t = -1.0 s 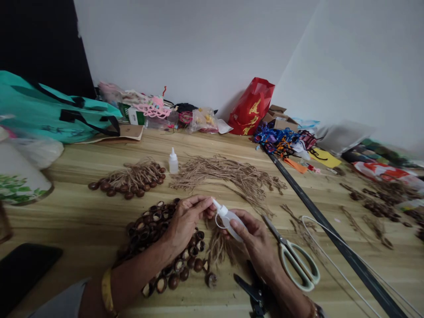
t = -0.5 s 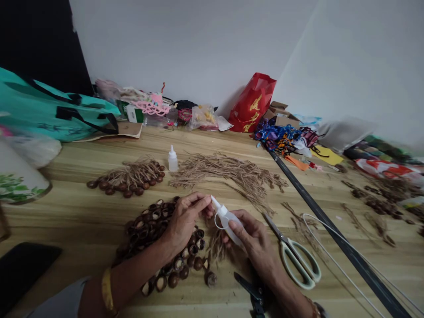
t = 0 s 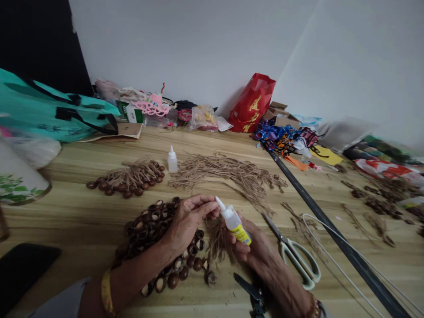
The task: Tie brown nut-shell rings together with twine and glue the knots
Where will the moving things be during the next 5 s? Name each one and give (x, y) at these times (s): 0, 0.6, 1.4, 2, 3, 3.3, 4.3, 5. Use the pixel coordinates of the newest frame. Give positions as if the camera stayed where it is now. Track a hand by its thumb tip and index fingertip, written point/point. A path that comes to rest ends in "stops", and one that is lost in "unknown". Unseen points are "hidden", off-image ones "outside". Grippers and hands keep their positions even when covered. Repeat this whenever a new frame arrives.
white glue bottle with yellow label: (235, 224) (232, 225) (239, 228) (241, 231) (240, 230) (240, 231) (238, 223) (244, 214)
left hand: (219, 206)/(218, 203) (215, 203)/(216, 211) (222, 209)/(223, 207) (222, 211)/(223, 217) (222, 211)/(225, 217) (223, 211)/(227, 216) (210, 198)/(215, 200) (219, 204)/(219, 204)
right hand: (237, 213)/(228, 227) (235, 223)/(227, 228) (242, 212)/(227, 236) (241, 213)/(228, 238) (240, 213)/(230, 236) (240, 214)/(230, 237) (244, 219)/(239, 222) (239, 222)/(241, 208)

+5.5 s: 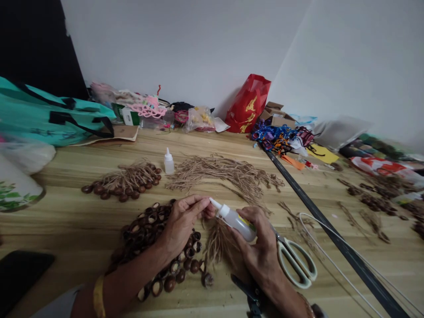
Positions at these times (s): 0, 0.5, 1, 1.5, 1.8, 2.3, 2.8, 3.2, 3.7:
left hand: (211, 202)/(212, 206) (210, 205)/(209, 210) (215, 207)/(212, 218) (214, 205)/(211, 207) (212, 203)/(211, 207) (212, 203)/(211, 210) (215, 208)/(216, 207) stops
right hand: (233, 228)/(236, 217) (238, 220)/(237, 221) (246, 212)/(240, 228) (233, 224)/(234, 218) (231, 229)/(234, 219) (238, 218)/(230, 228) (236, 213)/(228, 224) (235, 213)/(227, 223) unknown

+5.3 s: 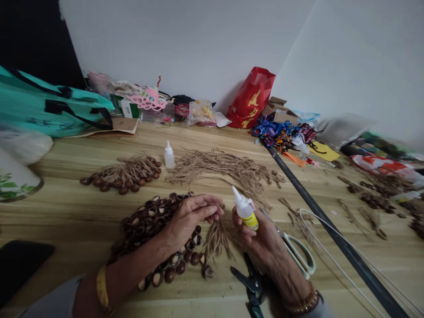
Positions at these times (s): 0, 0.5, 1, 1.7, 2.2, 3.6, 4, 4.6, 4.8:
left hand: (218, 210)/(221, 207) (210, 209)/(207, 223) (225, 221)/(222, 225) (221, 212)/(222, 224) (222, 217)/(224, 213) (228, 247)/(226, 238) (224, 225)/(215, 234) (221, 209)/(199, 240) (225, 218)/(205, 252)

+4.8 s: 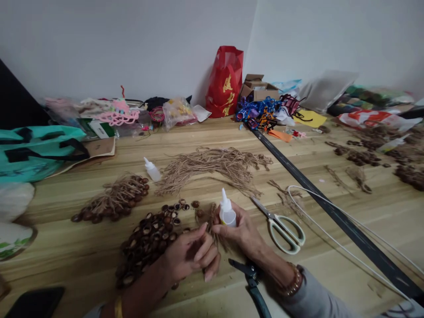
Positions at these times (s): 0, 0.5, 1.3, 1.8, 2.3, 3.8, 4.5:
white glue bottle with yellow label: (227, 215) (227, 221) (240, 205) (234, 210) (231, 214) (223, 211) (227, 203)
brown nut-shell ring with twine knot: (207, 271) (207, 271) (207, 271) (207, 271) (207, 271) (208, 270) (203, 222)
left hand: (209, 224)/(193, 262) (212, 227)/(200, 267) (216, 228)/(212, 259) (215, 230)/(213, 236) (212, 225)/(212, 225) (209, 282)/(213, 274) (205, 229)/(209, 222)
right hand: (213, 229)/(218, 219) (212, 229)/(218, 221) (224, 212)/(231, 208) (221, 217)/(222, 213) (217, 220)/(216, 217) (219, 221)/(216, 213) (231, 201)/(222, 198)

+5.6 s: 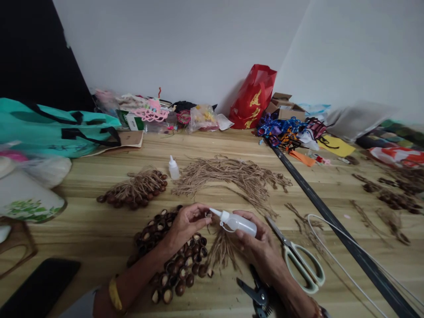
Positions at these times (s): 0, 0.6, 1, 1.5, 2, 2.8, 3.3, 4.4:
white glue bottle with yellow label: (238, 224) (244, 220) (246, 221) (246, 224) (243, 229) (245, 231) stops
brown nut-shell ring with twine knot: (208, 215) (209, 216) (210, 216) (211, 220) (214, 224) (215, 227) (216, 229) (217, 231)
left hand: (214, 221)/(213, 213) (214, 223)/(212, 213) (215, 223)/(215, 214) (215, 226)/(217, 216) (216, 230)/(219, 221) (216, 234)/(221, 224) (216, 235)/(221, 225) (218, 238)/(222, 228)
right hand: (237, 232)/(236, 217) (245, 226)/(243, 213) (246, 224)/(245, 213) (242, 230)/(241, 217) (239, 236)/(239, 221) (241, 236)/(239, 223) (242, 236)/(240, 224) (241, 238)/(240, 227)

